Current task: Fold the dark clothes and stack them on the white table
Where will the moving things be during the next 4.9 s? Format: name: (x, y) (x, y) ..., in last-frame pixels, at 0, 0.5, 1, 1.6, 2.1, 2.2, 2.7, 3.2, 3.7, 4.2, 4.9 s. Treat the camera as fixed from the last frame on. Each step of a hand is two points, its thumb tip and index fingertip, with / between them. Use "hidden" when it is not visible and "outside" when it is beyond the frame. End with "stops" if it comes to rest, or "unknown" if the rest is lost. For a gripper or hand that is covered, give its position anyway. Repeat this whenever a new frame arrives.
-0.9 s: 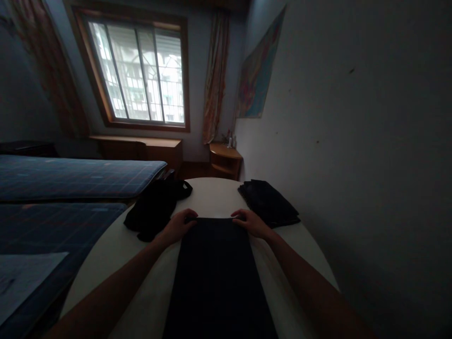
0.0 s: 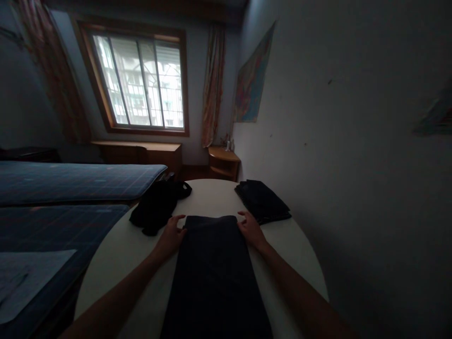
left hand: (186, 228)/(186, 216) (201, 276)/(205, 251) (199, 297)/(200, 266) (207, 238)/(207, 224) (193, 232)/(187, 220) (192, 231)/(188, 218) (190, 228)/(189, 214) (192, 227)/(196, 224) (192, 225)/(194, 220) (191, 221)/(197, 213) (190, 242)/(196, 237)
right hand: (238, 222)/(236, 212) (211, 289)/(210, 255) (217, 313)/(220, 269) (209, 237)/(212, 223) (229, 230)/(237, 219) (230, 229)/(236, 218) (231, 230)/(235, 215) unknown

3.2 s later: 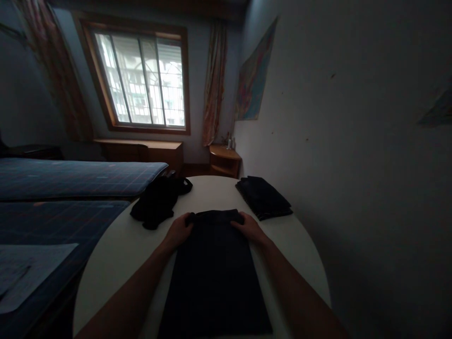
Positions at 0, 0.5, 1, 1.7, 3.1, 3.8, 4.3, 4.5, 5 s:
navy polo shirt: (215, 270) (214, 270) (215, 263) (216, 260) (217, 272) stops
left hand: (192, 221)/(197, 219) (192, 219)/(195, 214) (192, 215)/(198, 208) (190, 234)/(196, 230) (199, 270)/(205, 267) (212, 258)/(208, 237) (203, 253)/(203, 240) (199, 249)/(195, 235) (185, 243)/(189, 238)

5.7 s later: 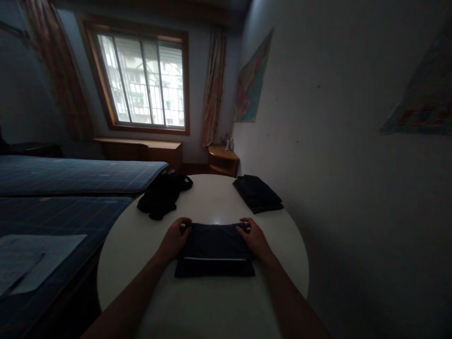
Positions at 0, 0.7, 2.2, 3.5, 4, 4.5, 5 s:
navy polo shirt: (215, 250) (216, 247) (237, 209) (262, 191) (263, 188) stops
left hand: (190, 227)/(192, 222) (193, 224)/(194, 218) (220, 225)/(215, 211) (219, 227)/(217, 215) (220, 227)/(217, 216) (220, 226)/(217, 215) (190, 211)/(186, 203)
right hand: (238, 227)/(240, 221) (214, 227)/(213, 219) (237, 196)/(238, 191) (260, 179)/(263, 177) (244, 183)/(251, 181) (236, 189)/(237, 185) (223, 215)/(226, 208)

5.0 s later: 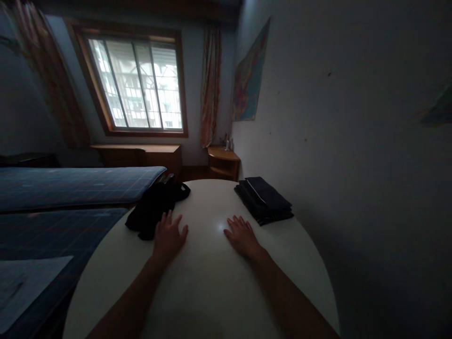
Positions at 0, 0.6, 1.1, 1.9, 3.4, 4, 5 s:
black polo shirt with striped sleeve: (155, 206) (161, 215) (198, 275) (205, 280) (206, 273) (202, 270) (208, 240)
left hand: (185, 227)/(181, 217) (183, 233)/(184, 233) (224, 256)/(225, 257) (205, 235)/(201, 216) (175, 216)/(172, 205) (186, 224)/(184, 217) (155, 215)/(155, 214)
right hand: (225, 230)/(228, 219) (227, 228)/(228, 220) (229, 220)/(228, 219) (222, 228)/(219, 223) (249, 208)/(248, 202) (228, 240)/(224, 232) (246, 233)/(242, 223)

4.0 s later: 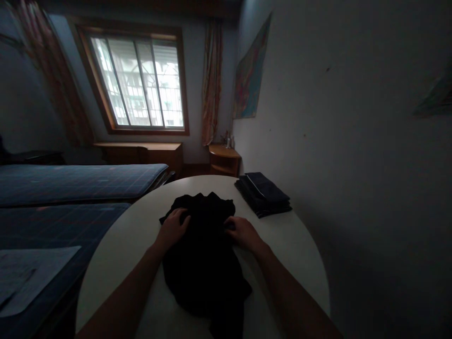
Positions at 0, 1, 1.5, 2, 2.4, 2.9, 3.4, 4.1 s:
black polo shirt with striped sleeve: (203, 256) (209, 229) (210, 219) (205, 211) stops
left hand: (188, 216)/(186, 209) (159, 207)/(159, 206) (173, 225)/(177, 204) (157, 210)/(155, 203) (187, 228)/(191, 218) (163, 205)/(167, 201) (198, 233)/(199, 229) (191, 218)/(191, 216)
right hand: (228, 231)/(224, 223) (246, 224)/(241, 216) (235, 253)/(230, 235) (253, 209)/(252, 207) (233, 229)/(231, 215) (261, 199)/(261, 198) (234, 227)/(232, 215) (232, 222)/(233, 217)

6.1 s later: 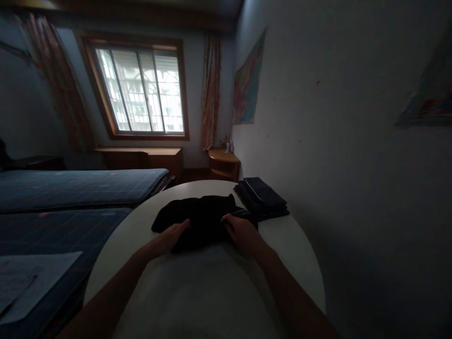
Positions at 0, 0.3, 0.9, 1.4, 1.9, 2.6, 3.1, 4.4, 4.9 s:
black polo shirt with striped sleeve: (205, 220) (198, 259) (200, 264) (204, 277) (208, 279) (210, 281) stops
left hand: (189, 222)/(191, 230) (170, 298)/(161, 304) (183, 305)/(193, 268) (184, 284)/(191, 272) (198, 264)/(200, 246) (203, 243)/(204, 235) (199, 231)/(199, 231) (196, 228)/(196, 229) (196, 241)/(198, 237)
right hand: (226, 225)/(220, 222) (220, 314)/(204, 312) (227, 311)/(220, 265) outside/(227, 309) (224, 288)/(220, 260) (213, 229)/(217, 221) (223, 231)/(218, 227) (225, 217)/(227, 217) (233, 212)/(232, 211)

